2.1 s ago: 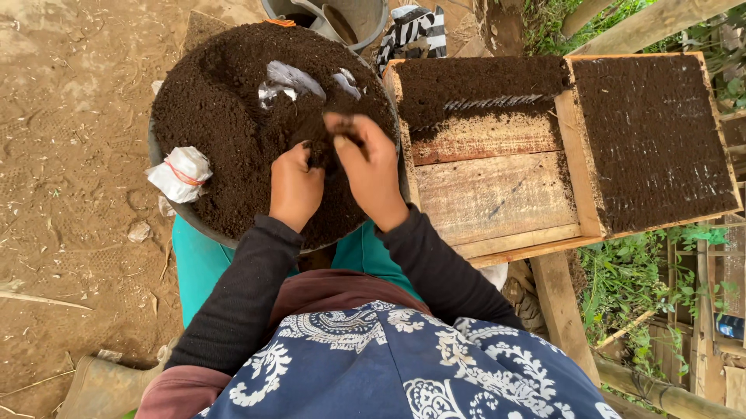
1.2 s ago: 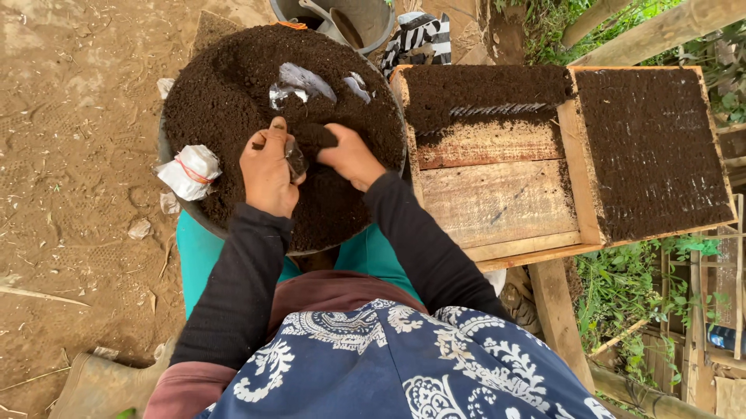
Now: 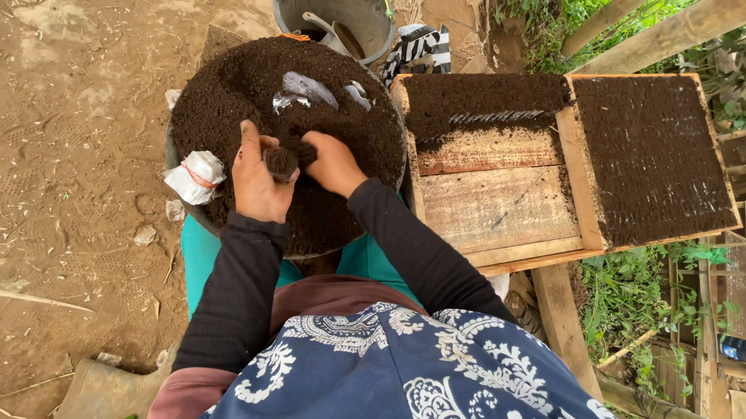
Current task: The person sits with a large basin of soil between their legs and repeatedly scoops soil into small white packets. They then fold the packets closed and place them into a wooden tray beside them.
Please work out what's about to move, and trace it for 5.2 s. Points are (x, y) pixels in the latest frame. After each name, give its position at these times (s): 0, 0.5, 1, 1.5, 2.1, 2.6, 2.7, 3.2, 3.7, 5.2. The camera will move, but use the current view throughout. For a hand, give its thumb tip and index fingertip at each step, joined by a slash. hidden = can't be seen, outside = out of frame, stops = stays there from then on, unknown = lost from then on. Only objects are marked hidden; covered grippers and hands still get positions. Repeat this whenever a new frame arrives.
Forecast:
small clear plastic packet: (281, 163) (300, 156) (459, 119) (439, 125) hidden hidden hidden hidden hidden hidden
small clear plastic packet: hidden hidden hidden hidden (281, 97) (326, 126) (328, 143) (316, 169) (315, 177) (320, 162)
left hand: (243, 128)/(270, 147) (260, 109)/(286, 118) (293, 136)/(310, 145) (272, 163)/(281, 168) (241, 186)/(259, 193) (291, 167)/(292, 157) (316, 161)/(306, 146) (308, 157)/(324, 182) (306, 168)/(311, 163) (317, 170)/(329, 148)
right hand: (307, 163)/(301, 135) (305, 130)/(320, 103) (459, 121)/(464, 117) (444, 119)/(448, 118) (287, 120)/(287, 119) (341, 123)/(344, 126) (339, 138)/(342, 141) (329, 169)/(326, 165) (312, 190)/(312, 180) (356, 166)/(334, 161)

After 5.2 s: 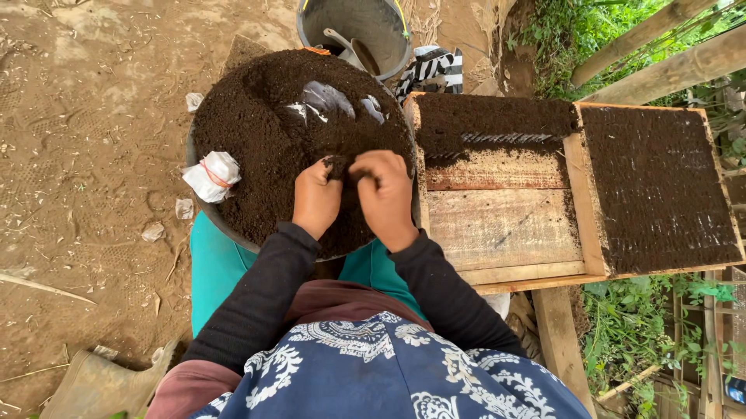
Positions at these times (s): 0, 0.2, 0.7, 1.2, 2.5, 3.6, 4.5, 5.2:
small clear plastic packet: (335, 170) (338, 179) (302, 168) (320, 176) (320, 169) (471, 143) hidden hidden
small clear plastic packet: (303, 113) (303, 113) (303, 113) (303, 113) (303, 113) (303, 113) (326, 129) (352, 169)
left hand: (331, 177)/(343, 157) (331, 170)/(336, 167) (285, 127)/(304, 147) (290, 150)/(306, 163) (283, 145)/(313, 149) (307, 156)/(314, 165) (289, 166)/(289, 165) (351, 182)/(353, 183)
right hand: (370, 175)/(350, 169) (347, 194)/(342, 186) (323, 175)/(337, 156) (340, 119)/(371, 104) (333, 130)/(337, 111) (468, 144)/(464, 149) (330, 121)/(331, 119) (364, 165)/(366, 167)

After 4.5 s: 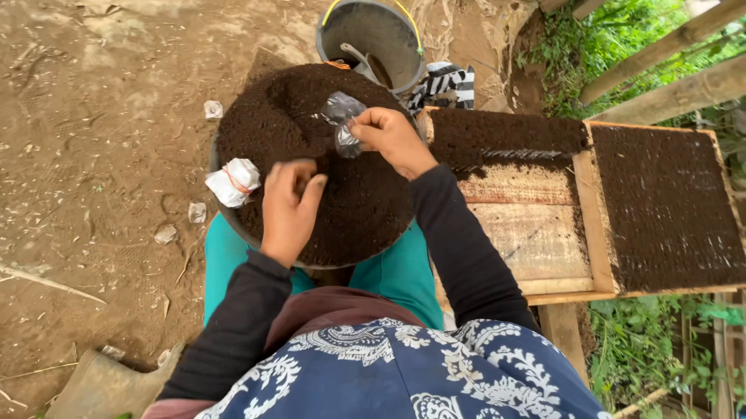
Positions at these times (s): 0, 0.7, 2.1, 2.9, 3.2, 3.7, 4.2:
small clear plastic packet: (347, 139) (370, 177) (327, 184) (347, 179) (359, 187) (327, 175) (334, 184)
left hand: (314, 172)/(314, 171) (371, 189)/(373, 191) (319, 170)/(327, 168) (352, 183)/(357, 189) (358, 173)/(359, 192) (306, 148)/(321, 161) (304, 160)/(324, 172)
right hand: (353, 131)/(353, 129) (384, 174)/(385, 176) (353, 154)/(358, 142) (376, 161)/(374, 145) (371, 204)/(368, 193) (378, 160)/(386, 152) (376, 130)/(382, 116)

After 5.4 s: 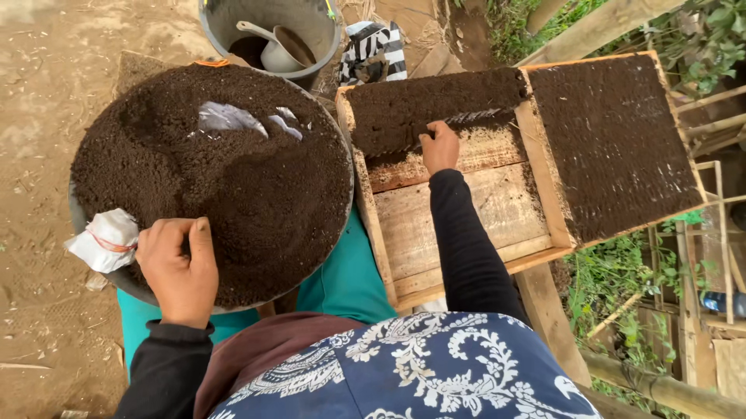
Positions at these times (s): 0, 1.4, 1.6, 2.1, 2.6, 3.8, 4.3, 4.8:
small clear plastic packet: hidden (273, 199) (268, 216) (237, 233) (202, 212) (246, 201) (248, 227) (211, 231)
left hand: (188, 219)/(203, 231) (245, 231)/(252, 208) (259, 225)/(267, 225) (223, 226)/(241, 222) (173, 221)/(179, 221) (254, 214)/(249, 197) (231, 205)/(223, 177) (174, 191)/(217, 202)
right hand: (422, 137)/(428, 127) (300, 189)/(298, 183) (284, 210)/(284, 205) (237, 265)/(234, 216) (213, 266)/(195, 245) (235, 186)/(239, 157) (256, 238)/(251, 230) (242, 234)/(266, 188)

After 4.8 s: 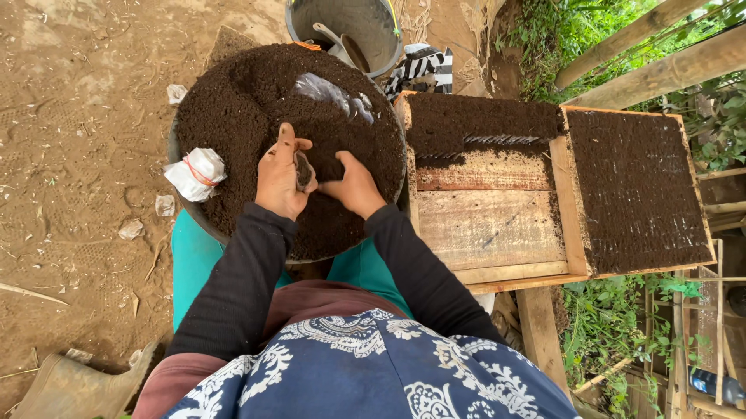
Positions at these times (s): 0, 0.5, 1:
left hand: (285, 127)/(313, 146) (276, 142)/(292, 163) (279, 136)/(291, 150)
right hand: (314, 187)/(337, 154) (338, 120)/(348, 96) (326, 172)/(301, 154)

